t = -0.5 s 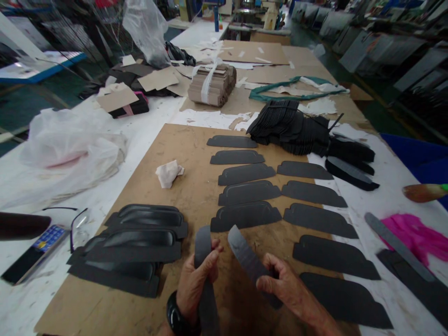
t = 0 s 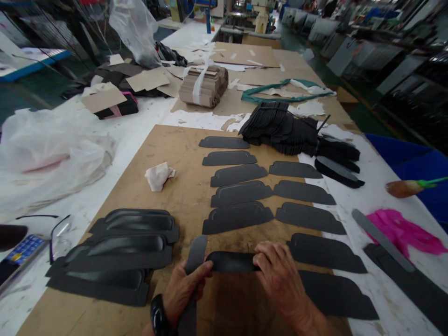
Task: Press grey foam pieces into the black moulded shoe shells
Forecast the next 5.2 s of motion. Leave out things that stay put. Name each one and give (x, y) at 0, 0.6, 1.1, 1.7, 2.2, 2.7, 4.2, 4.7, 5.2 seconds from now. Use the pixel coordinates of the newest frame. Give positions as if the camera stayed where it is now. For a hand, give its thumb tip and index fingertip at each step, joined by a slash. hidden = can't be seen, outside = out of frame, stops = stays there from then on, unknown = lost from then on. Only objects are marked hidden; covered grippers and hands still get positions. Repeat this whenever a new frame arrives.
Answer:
grey-backed glossy black insert strip: (239, 262) (242, 291) (225, 254) (234, 231) stops
grey-backed glossy black insert strip: (190, 289) (181, 285) (174, 293) (192, 265) (214, 272) (215, 269) stops
black notched shoe shell panel: (237, 217) (237, 216) (234, 237) stops
left hand: (213, 260)/(207, 273) (201, 276)/(195, 288) (193, 266)/(191, 269) (204, 244)/(204, 243) (209, 269)/(224, 247) (211, 266)/(223, 245) (209, 266)/(224, 244) stops
right hand: (260, 260)/(256, 261) (248, 238)/(238, 229) (264, 242)/(255, 242) (262, 227)/(264, 224) (259, 225)/(263, 223) stops

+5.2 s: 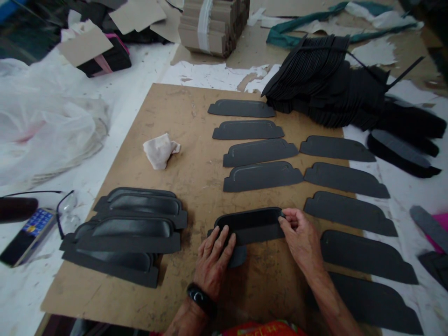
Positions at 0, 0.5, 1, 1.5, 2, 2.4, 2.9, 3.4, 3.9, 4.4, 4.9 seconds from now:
grey-backed glossy black insert strip: (225, 259) (226, 261) (227, 263) (222, 262) (226, 259) (225, 258) (225, 259) (227, 256) (228, 260) (227, 257) (227, 249)
left hand: (219, 254)/(235, 236) (221, 254)/(236, 237) (219, 254)/(235, 237) (216, 254)/(232, 237) (214, 252)/(231, 236) (212, 253)/(230, 235) (215, 252)/(231, 235) (213, 252)/(233, 234) (213, 255)/(232, 236) (220, 253)/(233, 235) (220, 246)/(233, 227)
right hand: (283, 218)/(283, 213) (283, 218)/(283, 213) (283, 218)/(283, 214) (283, 219)/(283, 215) (284, 217)/(283, 212) (284, 218)/(285, 209) (286, 216)/(289, 210) (302, 230)/(289, 219) (285, 239)/(273, 222) (278, 238)/(253, 218) (273, 238)/(251, 218)

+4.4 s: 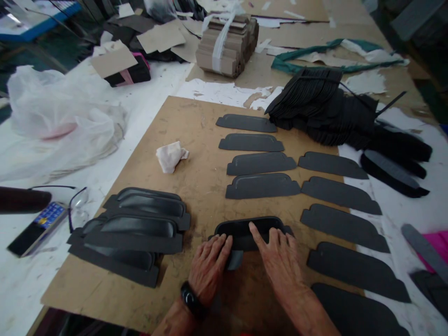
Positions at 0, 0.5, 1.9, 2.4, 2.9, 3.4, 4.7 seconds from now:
grey-backed glossy black insert strip: (249, 228) (249, 228) (249, 228) (241, 229) (242, 232) (258, 251) (258, 270)
grey-backed glossy black insert strip: (225, 260) (226, 253) (213, 276) (197, 283) (195, 277) (201, 305) (205, 270)
black notched shoe shell panel: (250, 234) (250, 234) (252, 236) (240, 238) (242, 241) (254, 261) (255, 283)
left hand: (219, 256)/(232, 239) (219, 250)/(232, 232) (213, 254)/(227, 240) (203, 253)/(209, 239) (203, 241)/(202, 234) (214, 259)/(213, 251) (221, 247)/(218, 236)
right hand: (274, 246)/(252, 224) (270, 245)/(249, 224) (303, 240)/(292, 228) (262, 230)/(258, 217) (259, 239)/(259, 228) (259, 254)/(270, 252) (246, 250)/(245, 255)

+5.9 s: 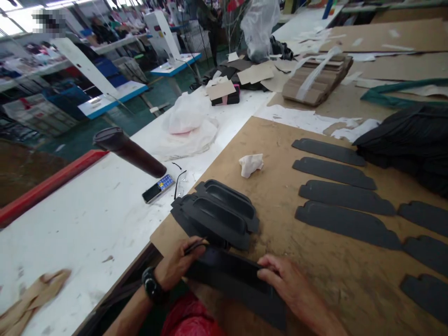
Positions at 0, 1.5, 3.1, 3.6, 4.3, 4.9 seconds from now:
grey-backed glossy black insert strip: (234, 266) (218, 210) stops
grey-backed glossy black insert strip: (193, 248) (214, 240) (238, 259) (319, 274) (345, 306) outside
black notched shoe shell panel: (233, 277) (216, 216) stops
black notched shoe shell panel: (346, 225) (335, 257) (331, 254) stops
left hand: (209, 247)/(212, 252) (226, 220)/(225, 218) (227, 223)/(233, 225) (298, 260)/(291, 255) (311, 286)/(294, 279) (318, 281)/(333, 274)
right hand: (262, 269)/(260, 274) (314, 250)/(313, 253) unknown

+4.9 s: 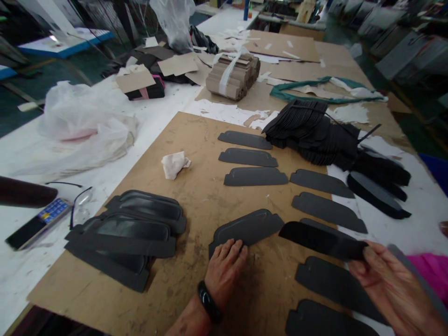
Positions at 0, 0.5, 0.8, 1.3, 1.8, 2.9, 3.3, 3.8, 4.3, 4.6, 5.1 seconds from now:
grey-backed glossy black insert strip: (323, 241) (247, 259) (243, 256) (240, 243) (240, 236) stops
black notched shoe shell panel: (246, 231) (238, 238) stops
left hand: (236, 261)/(248, 249) (199, 270)/(211, 255) (208, 257)/(208, 251) (205, 242)/(197, 234) (208, 238)/(199, 231) (208, 237)/(201, 229) (209, 236)/(201, 229) (207, 238)/(201, 230) (204, 256)/(211, 252) (206, 266)/(219, 253) (203, 265)/(217, 245)
right hand: (362, 249)/(361, 247) (282, 254)/(282, 252) (274, 251)/(274, 248) (271, 239)/(275, 238) (271, 234)/(274, 234) (269, 231)/(272, 228) (269, 230)/(272, 229) (269, 231)/(272, 229) (269, 232)/(271, 231) stops

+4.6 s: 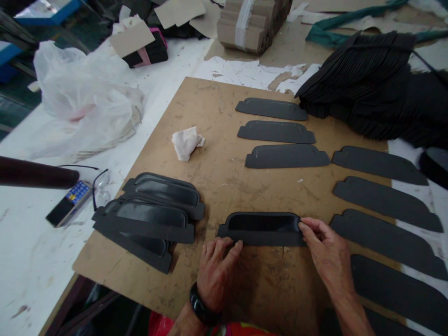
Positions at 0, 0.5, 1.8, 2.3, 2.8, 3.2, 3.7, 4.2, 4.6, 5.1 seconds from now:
left hand: (229, 255)/(242, 244) (226, 254)/(240, 235) (226, 253)/(239, 234) (232, 251)/(239, 234) (232, 249)/(244, 229) (233, 249)/(245, 229) (234, 248)/(243, 229) (289, 268)/(290, 234) (288, 282)/(277, 228) (250, 271)/(247, 227)
right hand: (302, 225)/(300, 222) (302, 224)/(299, 222) (304, 220)/(304, 218) (303, 221)/(304, 218) (302, 220)/(305, 218) (329, 219)/(326, 217) (282, 241)/(271, 224) (278, 249)/(272, 226) (280, 249)/(273, 229) (281, 246)/(271, 227)

